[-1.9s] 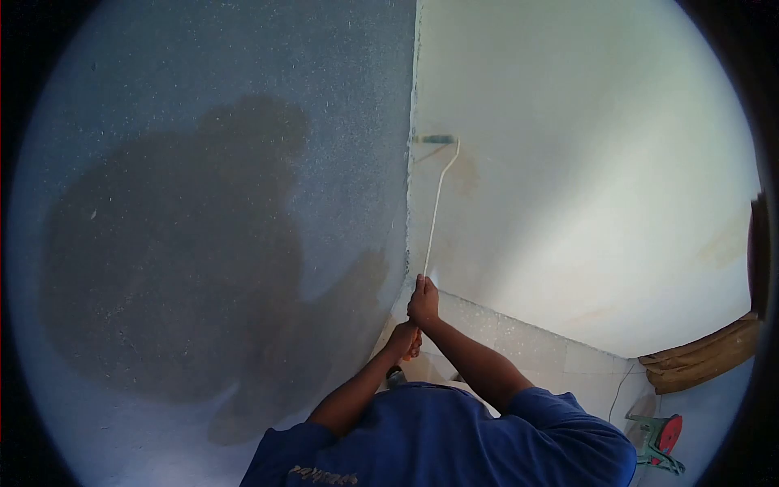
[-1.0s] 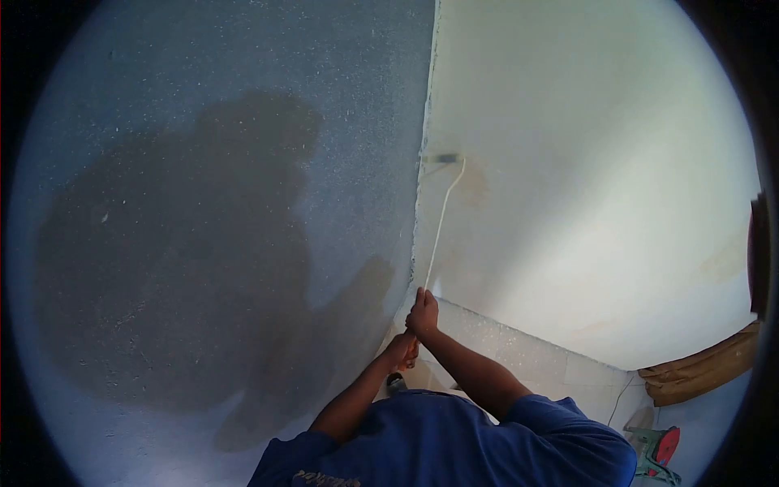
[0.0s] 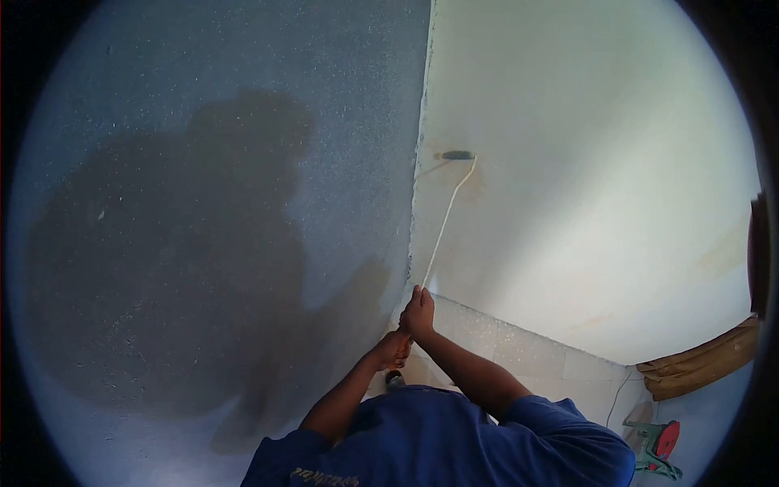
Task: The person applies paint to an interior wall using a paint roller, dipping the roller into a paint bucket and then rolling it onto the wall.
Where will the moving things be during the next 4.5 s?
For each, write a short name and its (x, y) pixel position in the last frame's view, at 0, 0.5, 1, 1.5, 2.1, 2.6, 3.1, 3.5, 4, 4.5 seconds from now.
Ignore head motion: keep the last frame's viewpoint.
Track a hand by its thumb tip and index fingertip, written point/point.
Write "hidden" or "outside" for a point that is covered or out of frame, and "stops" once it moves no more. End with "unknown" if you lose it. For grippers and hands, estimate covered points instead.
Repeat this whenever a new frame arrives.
long-handled paint roller: (441, 236) (442, 246) (442, 218) (444, 257) (443, 253) (442, 241) (451, 275) (446, 232) (452, 267) (453, 264)
left hand: (409, 324)/(409, 345) (412, 328)/(411, 350) (411, 313)/(408, 333) (411, 333)/(409, 354) (414, 330)/(411, 351) (415, 326)/(413, 347) (424, 335)/(421, 359) (421, 322)/(420, 342) (423, 337)/(421, 359) (424, 336)/(423, 359)
right hand: (419, 285)/(414, 299) (422, 293)/(416, 305) (421, 272)/(414, 287) (424, 297)/(416, 309) (424, 295)/(417, 308) (425, 288)/(419, 301) (434, 306)/(427, 317) (430, 284)/(424, 297) (434, 304)/(427, 316) (434, 303)/(428, 315)

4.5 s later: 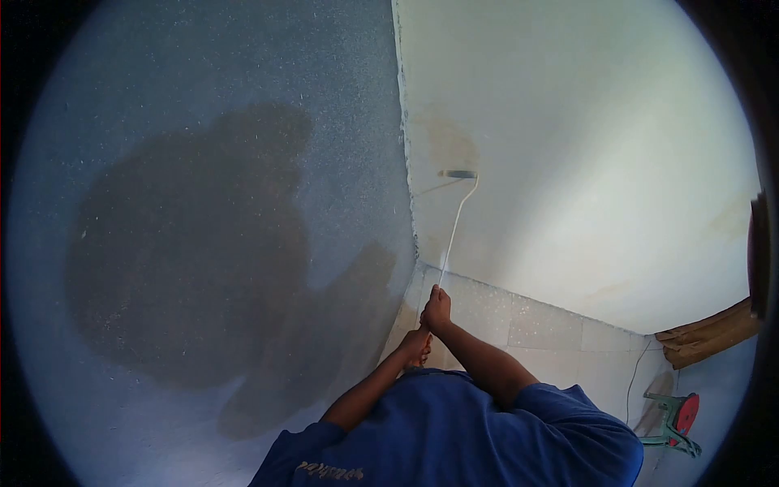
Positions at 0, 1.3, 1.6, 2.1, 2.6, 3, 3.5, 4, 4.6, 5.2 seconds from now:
long-handled paint roller: (452, 241) (431, 209) (448, 245) (440, 225) (453, 227) (453, 219) (456, 229) (453, 234) (454, 236) (434, 204)
left hand: (427, 318)/(429, 342) (421, 303)/(425, 322) (426, 319)/(428, 341) (425, 310)/(428, 332) (426, 313)/(425, 336) (428, 311)/(426, 332) (431, 313)/(431, 335) (431, 315)/(429, 337) (431, 314)/(430, 336) (418, 300)/(420, 321)
right hand: (436, 282)/(430, 296) (424, 261)/(418, 275) (433, 285)/(427, 299) (430, 271)/(425, 285) (436, 276)/(430, 290) (435, 272)/(430, 287) (439, 279)/(435, 292) (437, 280)/(432, 293) (438, 279)/(433, 292) (422, 260)/(417, 275)

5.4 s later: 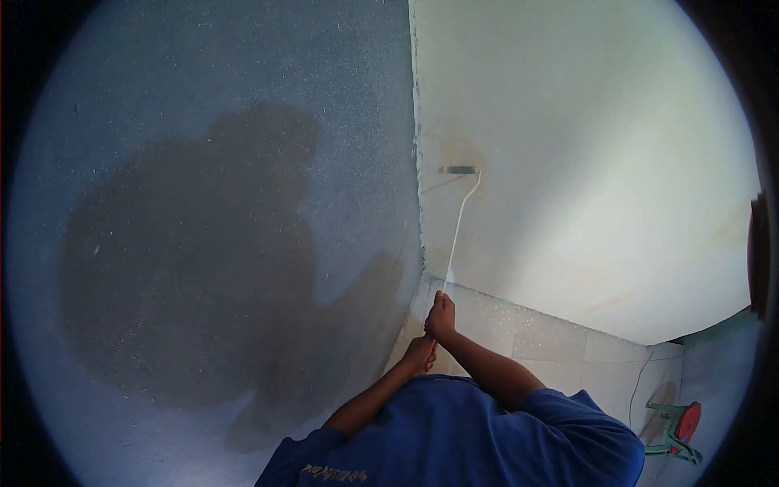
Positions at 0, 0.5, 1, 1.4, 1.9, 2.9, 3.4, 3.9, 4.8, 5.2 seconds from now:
long-handled paint roller: (454, 243) (443, 209) (471, 282) (467, 265) (459, 218) (463, 261) (452, 209) (470, 275) (526, 206) (651, 261)
left hand: (434, 326)/(434, 348) (423, 308)/(423, 329) (441, 328)/(438, 353) (438, 328)/(434, 352) (429, 323)/(428, 345) (435, 328)/(432, 353) (430, 318)/(430, 337) (445, 334)/(444, 357) (504, 339)/(498, 348) (583, 338)/(580, 340)
right hand: (439, 289)/(434, 302) (429, 267)/(423, 283) (449, 306)/(442, 314) (447, 296)/(441, 307) (441, 280)/(434, 296) (444, 294)/(437, 306) (440, 269)/(433, 286) (451, 302)/(443, 313) (523, 295)/(513, 311) (631, 320)/(622, 333)

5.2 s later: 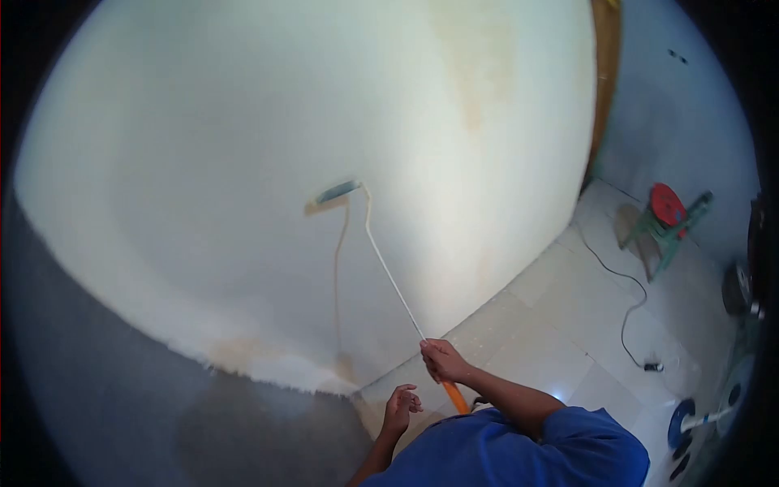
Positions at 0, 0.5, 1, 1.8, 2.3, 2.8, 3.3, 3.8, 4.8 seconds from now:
long-handled paint roller: (389, 278) (475, 268) (501, 253) (504, 228) (499, 200) (492, 170) (491, 138) (496, 157) (498, 105)
left hand: (406, 392)/(414, 388) (480, 330)/(489, 323) (512, 304)/(519, 305) (507, 260)/(509, 251) (371, 229)/(359, 220) unknown
right hand: (423, 342)/(428, 359) (495, 338)/(496, 353) (520, 316)/(517, 332) (533, 281)/(534, 298) (534, 256)/(538, 272) (533, 228)/(536, 244) (530, 203)/(533, 221) (538, 216)/(541, 234) (536, 167)/(544, 191)

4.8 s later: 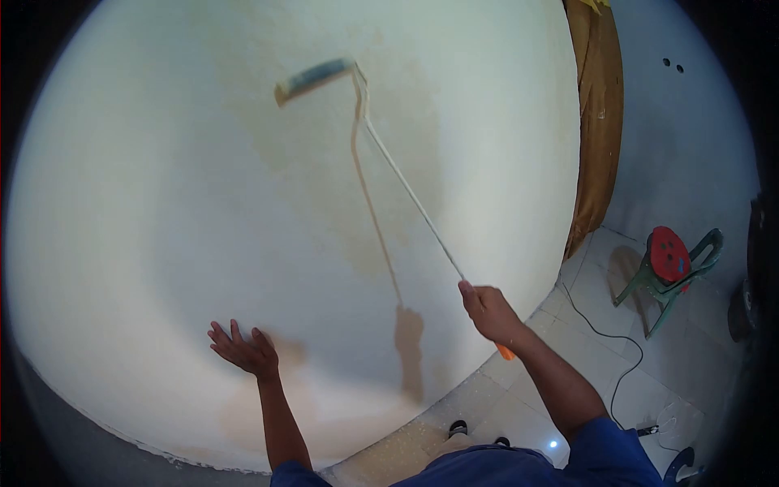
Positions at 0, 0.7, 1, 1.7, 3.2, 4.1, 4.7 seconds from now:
long-handled paint roller: (407, 185) (441, 313) (455, 287) (456, 262) outside hidden hidden
left hand: (251, 329)/(231, 320) (251, 327)/(231, 318) (252, 326)/(232, 317) (263, 328)/(237, 319) (506, 414)/(502, 413) (615, 461)/(612, 457) unknown
right hand: (463, 280)/(479, 310) (480, 379)/(486, 394) (493, 365)/(498, 381) (499, 340)/(502, 361) outside unknown

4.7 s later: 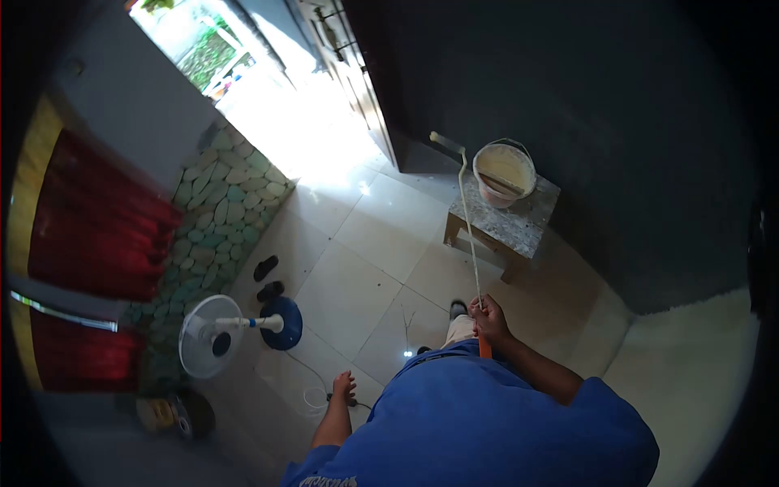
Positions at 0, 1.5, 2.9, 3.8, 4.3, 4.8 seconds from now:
long-handled paint roller: (471, 241) (513, 160) (506, 154) stops
left hand: (351, 370)/(350, 373) (384, 163)/(380, 172) (390, 154)/(388, 162) stops
right hand: (471, 307)/(472, 306) (519, 180)/(523, 178) (511, 171)/(515, 170) stops

